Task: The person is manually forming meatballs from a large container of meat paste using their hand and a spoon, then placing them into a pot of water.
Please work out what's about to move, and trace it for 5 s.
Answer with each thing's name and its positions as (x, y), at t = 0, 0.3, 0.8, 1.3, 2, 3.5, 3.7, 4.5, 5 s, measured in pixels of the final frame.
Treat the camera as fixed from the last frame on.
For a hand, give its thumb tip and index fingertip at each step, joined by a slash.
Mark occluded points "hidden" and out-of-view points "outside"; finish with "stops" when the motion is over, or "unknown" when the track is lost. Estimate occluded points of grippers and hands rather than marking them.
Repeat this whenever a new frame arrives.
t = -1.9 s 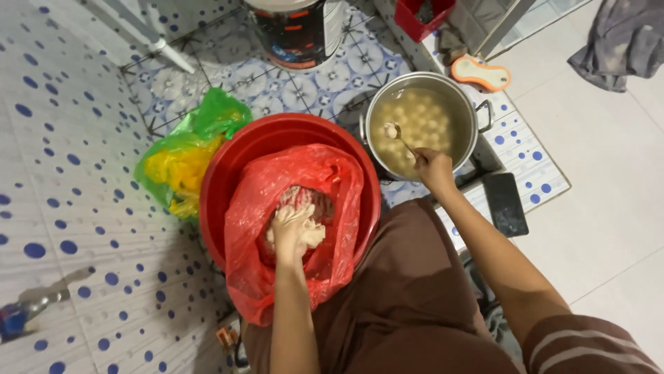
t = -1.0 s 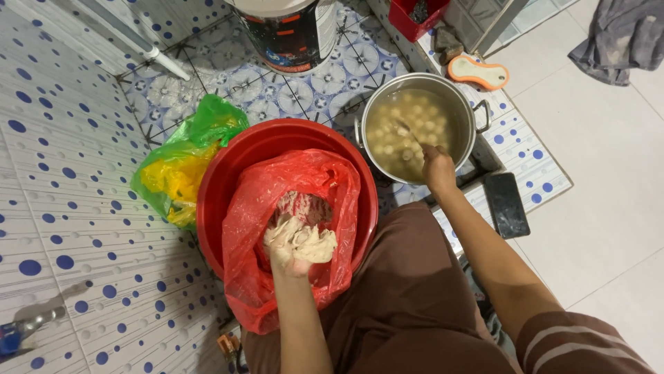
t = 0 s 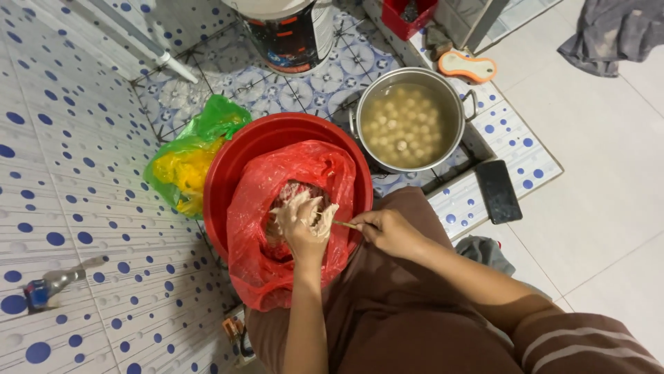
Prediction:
metal spoon: (338, 222) (342, 235) (349, 183) (348, 187) (350, 190) (350, 189) (350, 189) (322, 214) (309, 236)
lump of meat paste: (308, 213) (290, 222) (291, 237) (303, 242) (302, 241) (295, 238) (298, 236) (299, 242) (304, 244)
left hand: (339, 208)/(321, 200) (299, 212)/(299, 210) (286, 215)/(288, 218) (318, 227)/(305, 227) (326, 232)/(310, 227) (312, 225)/(301, 219) (315, 228)/(302, 221) (320, 230)/(307, 223) (325, 232)/(308, 229)
right hand: (360, 228)/(352, 227) (372, 236)/(362, 236) (371, 199)/(363, 191) (369, 202)/(362, 197) (371, 205)/(363, 199) (372, 205)/(364, 198) (373, 204)/(365, 198) (361, 226)/(348, 222) (346, 243)/(333, 242)

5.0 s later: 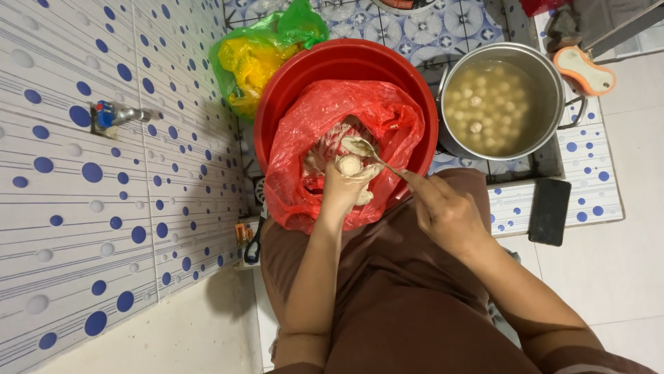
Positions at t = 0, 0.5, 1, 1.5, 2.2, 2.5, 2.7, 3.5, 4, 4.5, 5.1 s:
metal spoon: (379, 160) (378, 170) (475, 128) (479, 122) (396, 189) (398, 187) (400, 186) (435, 124) stops
lump of meat paste: (354, 173) (348, 158) (342, 164) (346, 159) (355, 162) (357, 163) (332, 150) (337, 161) (347, 163) (353, 168) (356, 167)
meatball: (350, 165) (358, 159) (464, 114) (470, 105) hidden hidden hidden hidden hidden hidden hidden
left hand: (380, 170)/(363, 161) (359, 164)/(356, 162) (356, 159)/(350, 162) (366, 157)/(355, 158) (368, 154)/(368, 150) (383, 155)/(372, 149) (349, 143)/(341, 141) (355, 153)/(345, 146) (348, 143)/(352, 158) (378, 157)/(362, 162) (378, 163)/(365, 162)
right hand: (412, 182)/(402, 175) (407, 190)/(395, 185) (484, 148)/(479, 144) (488, 142)/(483, 136) (422, 199)/(413, 198) (427, 198)/(415, 196) (433, 201)/(423, 197) (448, 149)/(445, 142) stops

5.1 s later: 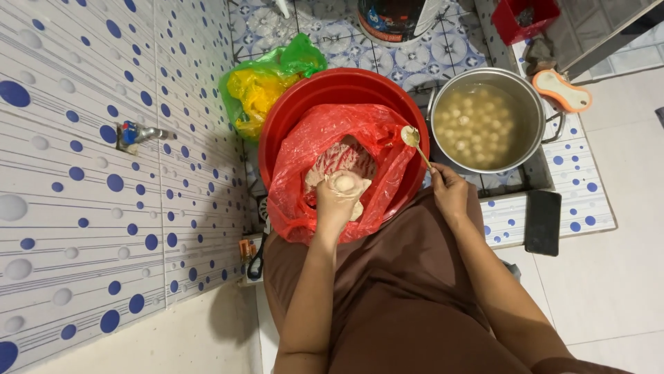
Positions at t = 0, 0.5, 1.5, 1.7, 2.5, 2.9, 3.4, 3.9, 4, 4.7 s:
metal spoon: (419, 150) (420, 150) (403, 158) (383, 171) (380, 180) (372, 181) (374, 191) (477, 131) (485, 124) (497, 111)
meatball: hidden hidden hidden (346, 185) (350, 185) (344, 184) (355, 180) (468, 114) (476, 108) (494, 92)
right hand: (433, 172)/(429, 166) (433, 171)/(429, 165) (428, 181)/(422, 175) (413, 195)/(407, 187) (410, 201)/(401, 191) (407, 203)/(394, 194) (400, 202)/(393, 201) (484, 143)/(482, 142) (492, 136)/(489, 134) (503, 124)/(496, 126)

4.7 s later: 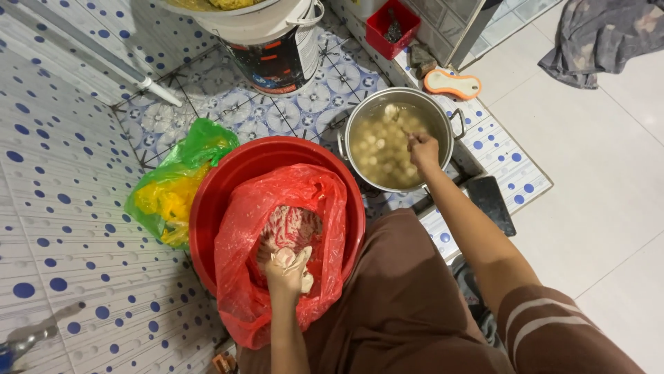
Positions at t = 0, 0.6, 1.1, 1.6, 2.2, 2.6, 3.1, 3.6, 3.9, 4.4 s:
metal spoon: (402, 127) (333, 274) (344, 285) (383, 169) (384, 169) (390, 178) (381, 171) (376, 179) (372, 183) (371, 182)
lump of meat paste: (290, 262) (289, 266) (304, 278) (280, 273) (282, 273) (277, 274) (276, 272) (285, 269) (286, 279) (289, 275)
left hand: (306, 252)/(297, 260) (309, 252)/(287, 247) (322, 268)/(315, 266) (297, 257)/(282, 258) (280, 256)/(291, 264) (297, 256)/(287, 269) (294, 261)/(278, 251) (305, 257)/(298, 265) (306, 264)/(296, 259) (301, 260)/(295, 266)
right hand: (411, 136)/(407, 140) (364, 274)/(358, 277) (368, 281)/(359, 282) (397, 174)/(393, 174) (400, 176)/(397, 174) (408, 184)/(402, 179) (397, 187)/(395, 183) (388, 202)/(384, 194) stops

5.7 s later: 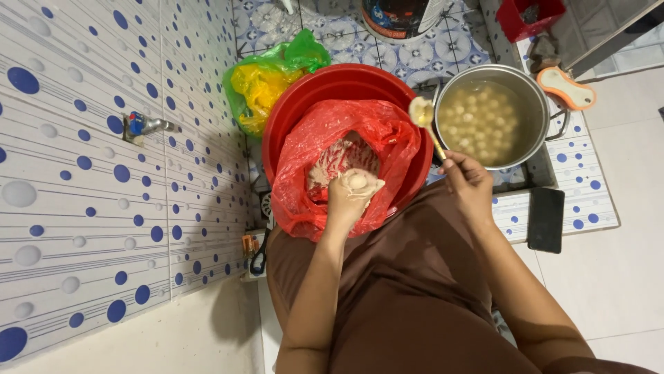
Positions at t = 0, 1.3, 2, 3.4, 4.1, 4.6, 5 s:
metal spoon: (431, 131) (373, 179) (425, 167) (390, 204) (381, 194) (373, 196) (371, 200)
lump of meat paste: (358, 185) (353, 187) (348, 185) (364, 180) (349, 173) (343, 177) (340, 181)
meatball: (357, 182) (348, 179) (413, 153) hidden hidden hidden hidden
left hand: (382, 182)/(370, 180) (371, 181)/(360, 180) (362, 184)/(355, 183) (386, 185)/(377, 175) (316, 139)/(329, 172) (315, 144)/(324, 168) (321, 155)/(326, 161)
right hand: (448, 161)/(445, 152) (402, 200)/(392, 194) (448, 190)/(439, 184) (418, 212)/(409, 212) (404, 209)/(398, 207) (390, 217)/(382, 209) (389, 222)/(379, 212)

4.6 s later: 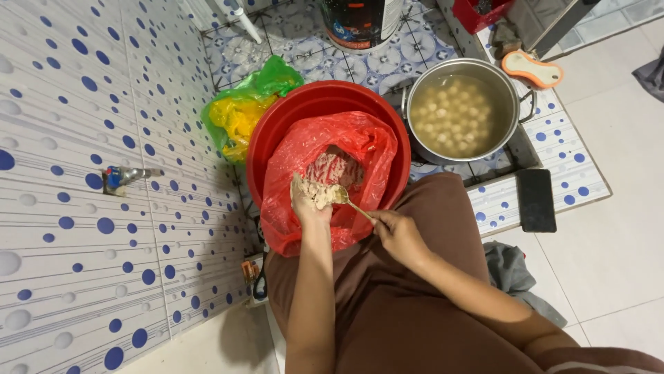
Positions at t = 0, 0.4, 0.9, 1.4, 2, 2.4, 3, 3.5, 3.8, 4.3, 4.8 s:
metal spoon: (355, 206) (351, 210) (349, 212) (368, 196) (392, 168) (394, 171) (393, 169) (390, 169) (390, 168) (391, 174) (391, 174)
lump of meat paste: (320, 193) (321, 196) (327, 198) (329, 195) (325, 191) (331, 194) (328, 194) (330, 195) (331, 192) (330, 196) (336, 193)
left hand: (288, 166)/(300, 188) (299, 174)/(304, 180) (311, 179)/(324, 184) (327, 177)/(331, 181) (351, 183)/(337, 191) (348, 180)/(348, 188) (331, 180)/(344, 188) (353, 188)/(343, 195) (346, 180)/(345, 186) (354, 188)/(345, 196) (358, 188)/(345, 185)
right hand: (375, 223)/(366, 217) (372, 229)/(361, 220) (376, 229)/(367, 221) (406, 200)/(394, 197) (419, 195)/(413, 186) stops

